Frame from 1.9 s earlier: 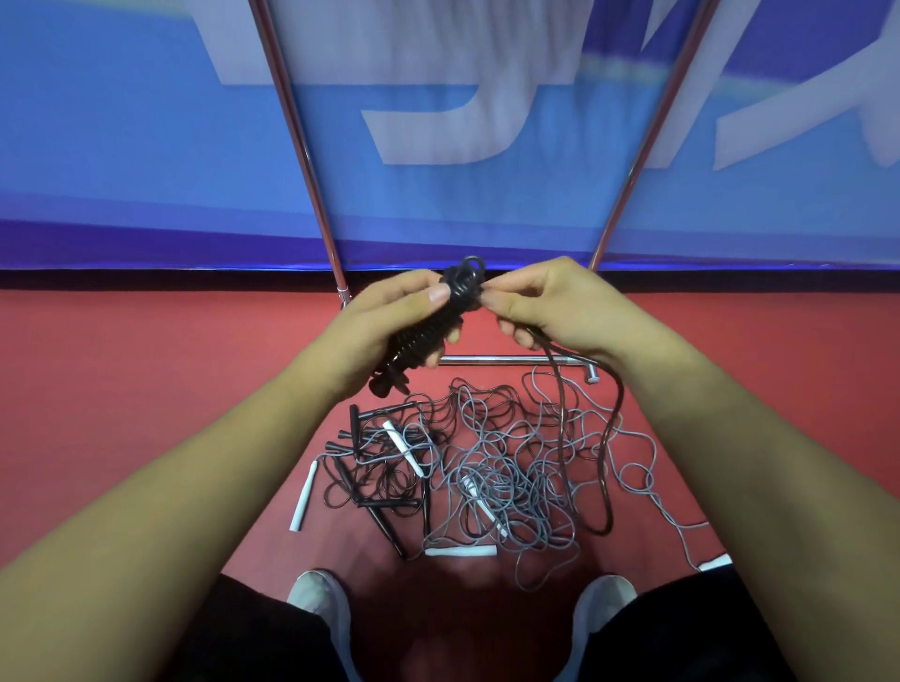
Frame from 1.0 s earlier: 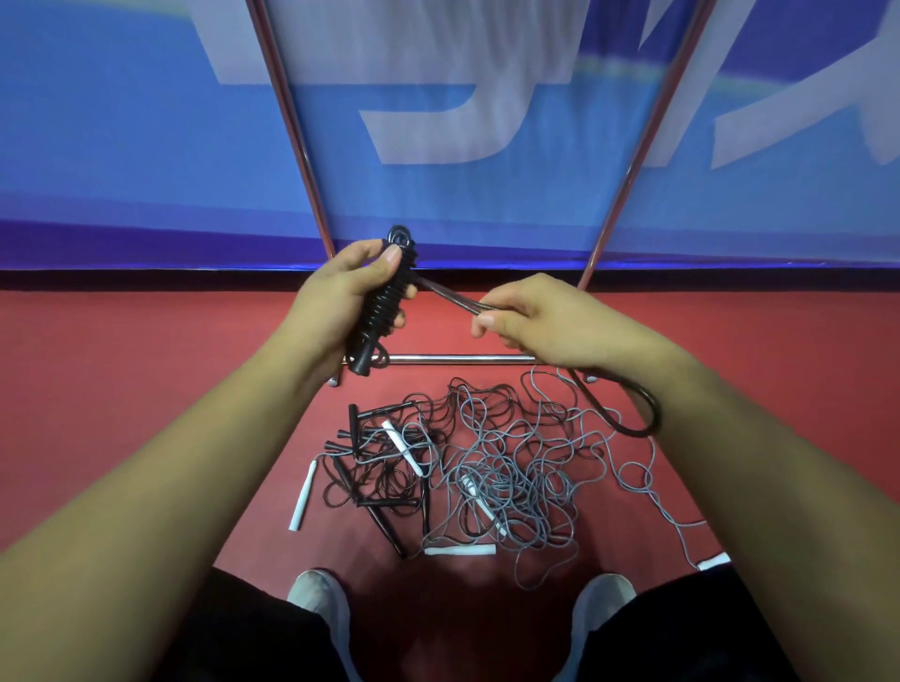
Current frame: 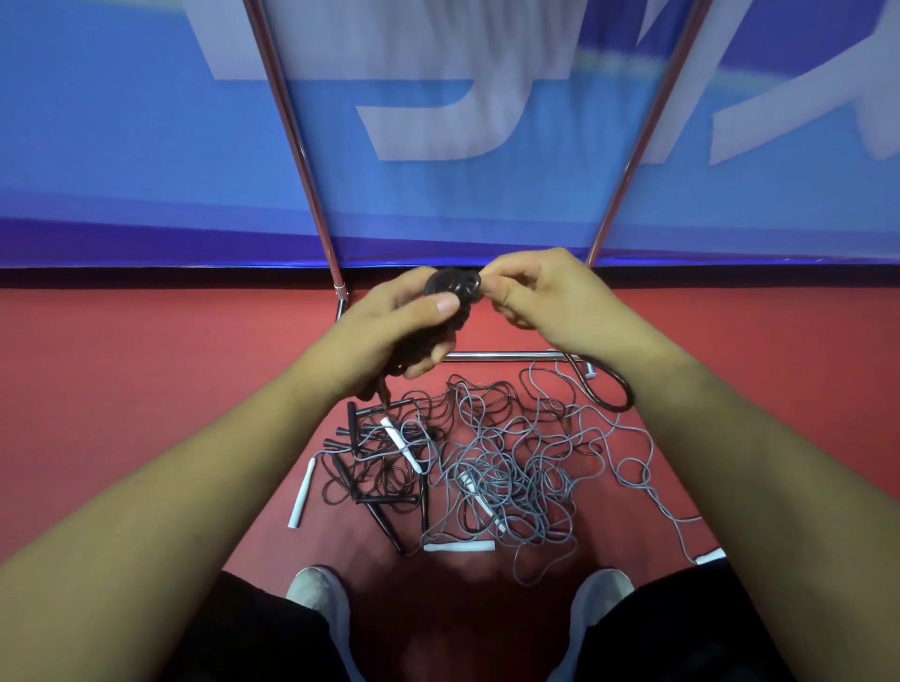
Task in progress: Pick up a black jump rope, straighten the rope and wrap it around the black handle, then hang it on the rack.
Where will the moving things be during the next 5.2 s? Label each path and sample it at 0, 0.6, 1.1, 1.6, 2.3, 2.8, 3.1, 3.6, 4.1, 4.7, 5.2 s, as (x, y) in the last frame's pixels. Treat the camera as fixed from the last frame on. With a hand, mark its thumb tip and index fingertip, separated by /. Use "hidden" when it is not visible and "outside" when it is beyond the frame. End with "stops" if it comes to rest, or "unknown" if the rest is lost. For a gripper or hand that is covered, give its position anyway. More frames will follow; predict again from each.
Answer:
black jump rope: (426, 321) (379, 292) (373, 291) (439, 345) (439, 326) (429, 305) (432, 305) (437, 313) (437, 309) (439, 318) (438, 318)
left hand: (456, 304)/(463, 310) (395, 235)/(425, 221) (413, 264)/(399, 261) (459, 378)/(430, 348) (470, 295)/(472, 294) (432, 260)/(458, 260) (432, 260)/(463, 262) (449, 271)/(457, 243) (451, 273)/(460, 238) (460, 285)/(471, 247) (458, 285)/(474, 250)
right hand: (475, 279)/(472, 300) (495, 297)/(489, 315) (482, 306)/(482, 329) (479, 344)/(489, 362) (482, 278)/(507, 283) (513, 242)/(498, 243) (517, 224)/(488, 229) (490, 235)/(480, 243) (492, 256)/(473, 251) (484, 275)/(491, 282) (482, 274)/(481, 263)

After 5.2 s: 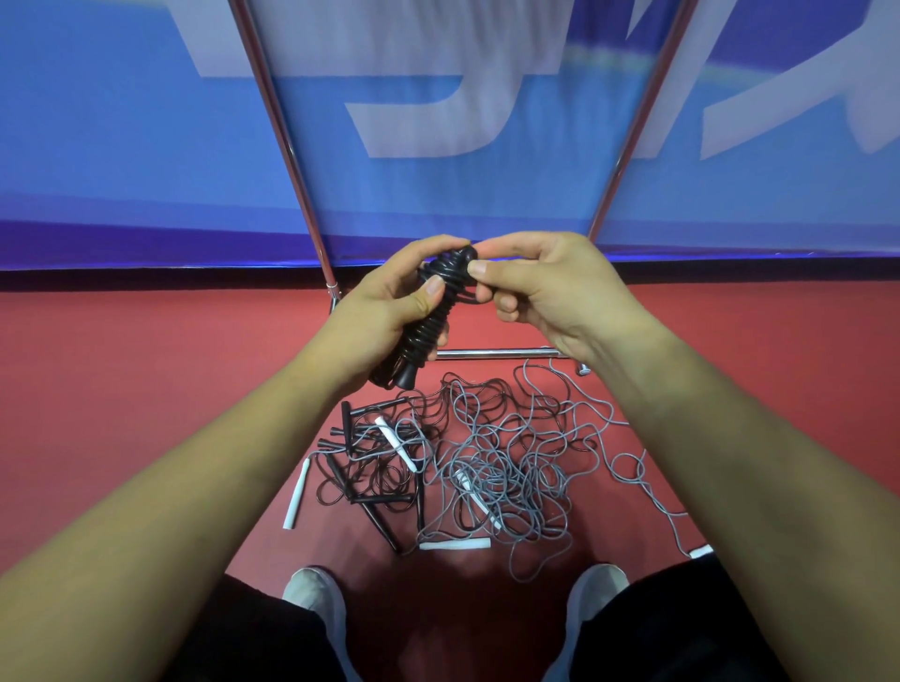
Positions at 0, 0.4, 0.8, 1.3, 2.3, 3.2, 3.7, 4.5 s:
black jump rope: (427, 316) (427, 316) (433, 318) (439, 329) (430, 315) (431, 304) (427, 287) outside
left hand: (447, 283)/(462, 248) (443, 282)/(458, 247) (452, 284)/(467, 251) (460, 294)/(484, 274) (445, 282)/(463, 248) (451, 294)/(451, 262) (447, 260)/(438, 226) outside
right hand: (471, 271)/(469, 260) (473, 262)/(469, 261) (474, 264)/(492, 270) (499, 275)/(506, 274) (484, 271)/(480, 277) (471, 254)/(470, 262) (500, 204)/(487, 212) outside

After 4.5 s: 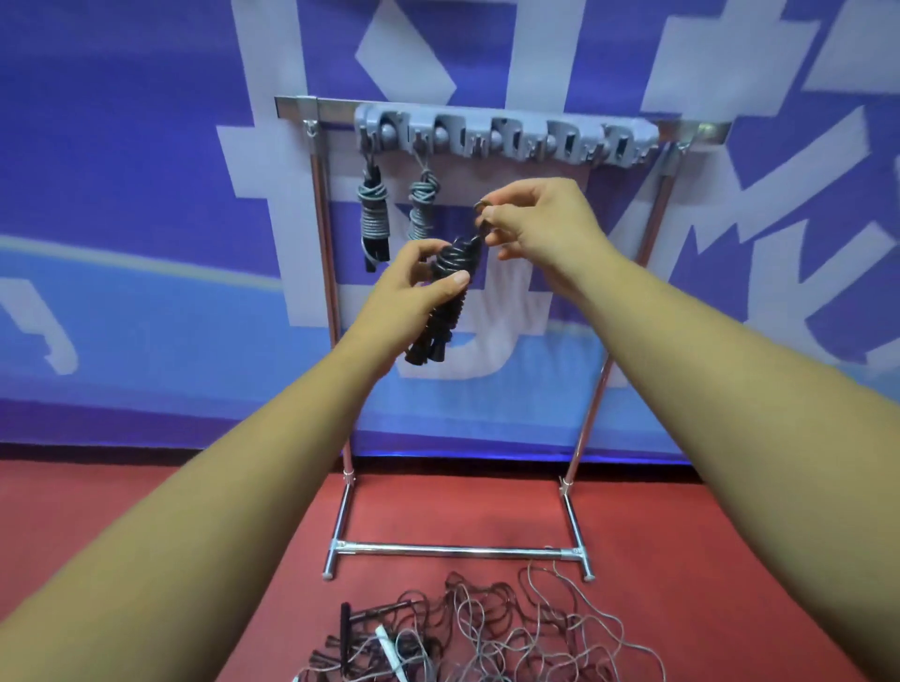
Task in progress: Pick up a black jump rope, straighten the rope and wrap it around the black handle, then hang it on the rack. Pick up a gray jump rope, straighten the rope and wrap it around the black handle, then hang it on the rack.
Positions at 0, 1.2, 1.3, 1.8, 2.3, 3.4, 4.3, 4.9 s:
black jump rope: (443, 298) (462, 223) (470, 219) (470, 219) (470, 219) (470, 219) (470, 219) hidden
gray jump rope with black handles: hidden hidden hidden hidden (457, 606) (428, 551) (414, 516) (361, 479)
left hand: (462, 277)/(453, 255) (465, 204)/(454, 187) (460, 226)/(451, 216) (432, 458)/(427, 461) (421, 621)/(418, 622) (412, 527)/(409, 532) (425, 504)/(427, 502) (379, 474)/(377, 482)
right hand: (491, 215)/(482, 212) (485, 155)/(476, 160) (491, 182)/(492, 193) (483, 465)/(496, 466) (464, 621)/(471, 619) (454, 522)/(451, 533) (480, 533)/(480, 545) (514, 560)/(518, 566)

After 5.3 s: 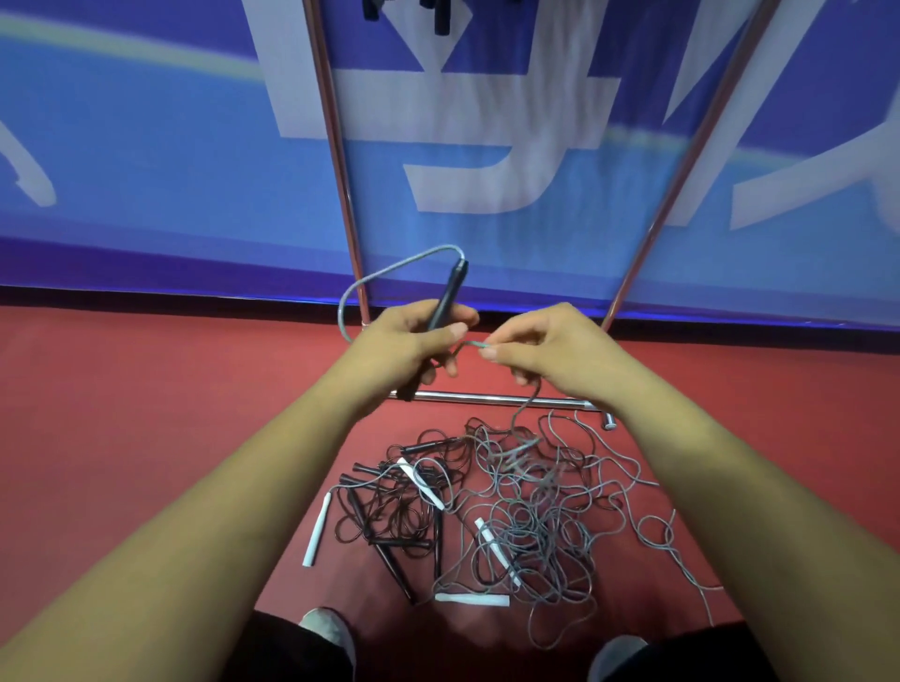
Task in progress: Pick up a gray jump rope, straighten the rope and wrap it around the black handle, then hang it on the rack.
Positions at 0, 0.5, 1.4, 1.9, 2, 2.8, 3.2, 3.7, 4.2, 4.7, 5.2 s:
gray jump rope with black handles: (433, 326) (379, 296) (425, 316) (423, 318) (456, 335) (439, 328) (384, 301) (413, 315) (375, 296) (423, 306) (434, 314)
left hand: (466, 331)/(475, 327) (403, 286)/(401, 290) (444, 316)/(447, 325) (442, 322)/(450, 316) (478, 341)/(484, 341) (459, 332)/(469, 333) (405, 286)/(402, 296) (438, 319)/(432, 332) (385, 299)/(387, 291) (444, 307)/(437, 314) (455, 319)/(465, 312)
right hand: (481, 349)/(484, 356) (548, 402)/(553, 410) (524, 385)/(531, 390) (501, 342)/(500, 348) (494, 336)/(491, 342) (486, 346)/(487, 355) (543, 399)/(552, 409) (473, 377)/(474, 383) (519, 352)/(520, 362) (510, 380)/(518, 393) (497, 341)/(490, 353)

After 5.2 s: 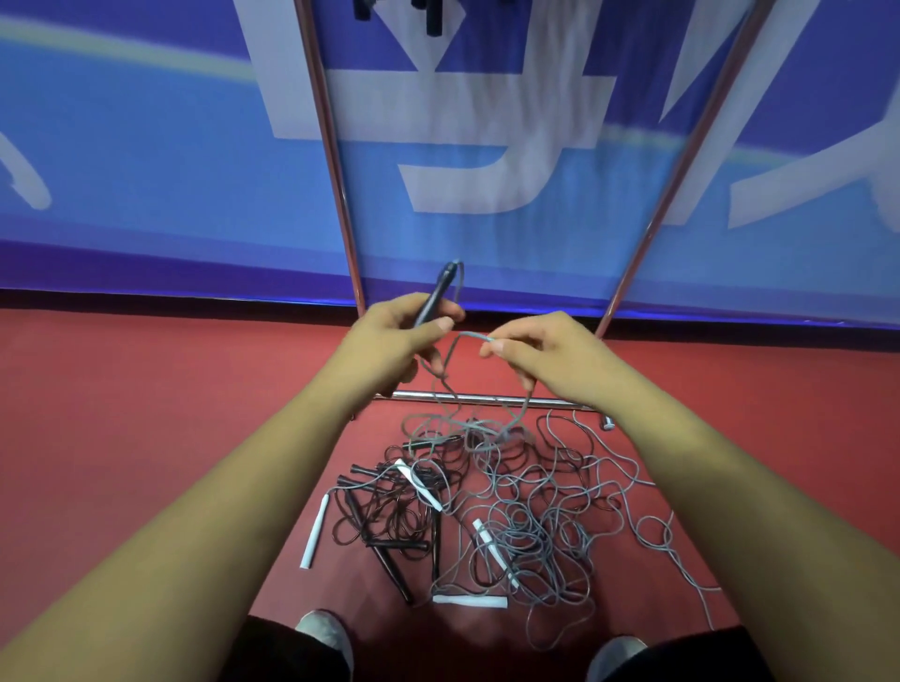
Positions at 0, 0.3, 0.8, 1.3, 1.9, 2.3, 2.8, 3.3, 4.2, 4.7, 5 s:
gray jump rope with black handles: (426, 318) (421, 309) (426, 320) (373, 303) (419, 308) (398, 310) (376, 294) (449, 335) (419, 309) (394, 307) (446, 332)
left hand: (448, 323)/(458, 315) (446, 308)/(436, 316) (448, 323)/(455, 315) (392, 292)/(394, 304) (439, 302)/(429, 315) (412, 307)/(417, 293) (401, 281)/(391, 291) (477, 344)/(476, 350) (443, 301)/(432, 313) (413, 300)/(419, 288) (472, 335)/(464, 348)
right hand: (490, 344)/(483, 357) (504, 375)/(512, 383) (484, 356)/(485, 365) (548, 380)/(550, 390) (519, 392)/(527, 400) (514, 343)/(519, 346) (549, 406)/(561, 418) (480, 323)/(481, 342) (517, 379)/(520, 383) (508, 355)/(500, 368) (499, 349)/(505, 361)

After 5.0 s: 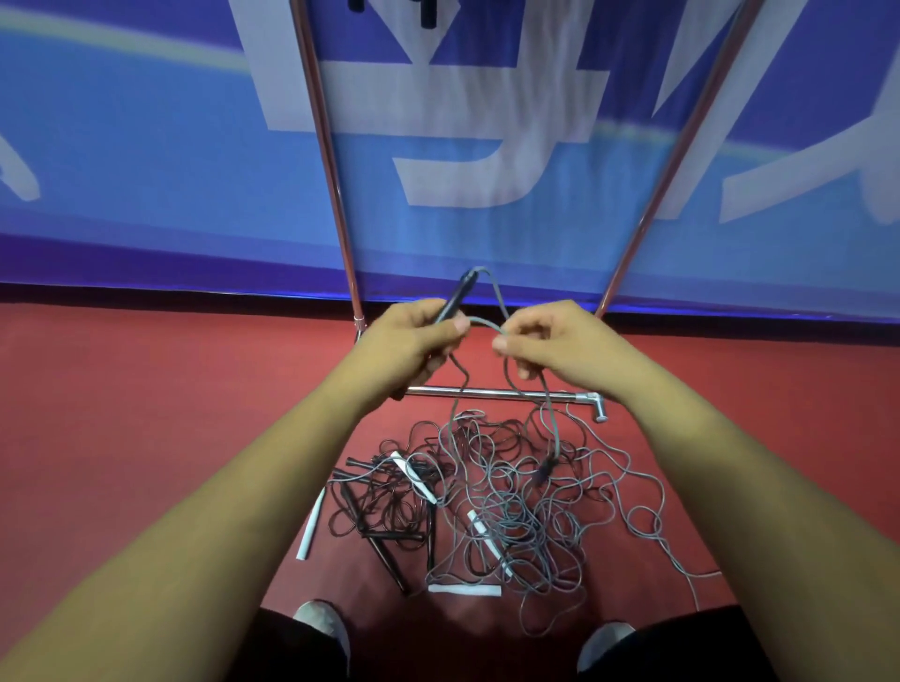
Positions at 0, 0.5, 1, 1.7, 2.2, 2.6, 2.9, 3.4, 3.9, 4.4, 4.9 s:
gray jump rope with black handles: (440, 323) (442, 370) (461, 374) (495, 372) (501, 371) (478, 325) (421, 275) (384, 274) (390, 279) (351, 276) (323, 259)
left hand: (466, 326)/(458, 339) (418, 307)/(431, 317) (488, 362)/(501, 367) (504, 396)/(520, 379) (509, 410)/(517, 407) (501, 361)/(506, 353) (444, 297)/(450, 290) (413, 277)/(413, 263) (412, 279)/(423, 272) (380, 279)/(383, 284) (356, 264)/(350, 271)
right hand: (493, 340)/(498, 352) (508, 350)/(513, 355) (508, 294)/(501, 285) (534, 294)/(537, 302) (526, 286)/(528, 284) (533, 286)/(525, 301) (512, 315)/(499, 325) (468, 338)/(466, 331) (452, 353)/(443, 361) (447, 381)/(453, 383) (454, 370)/(457, 381)

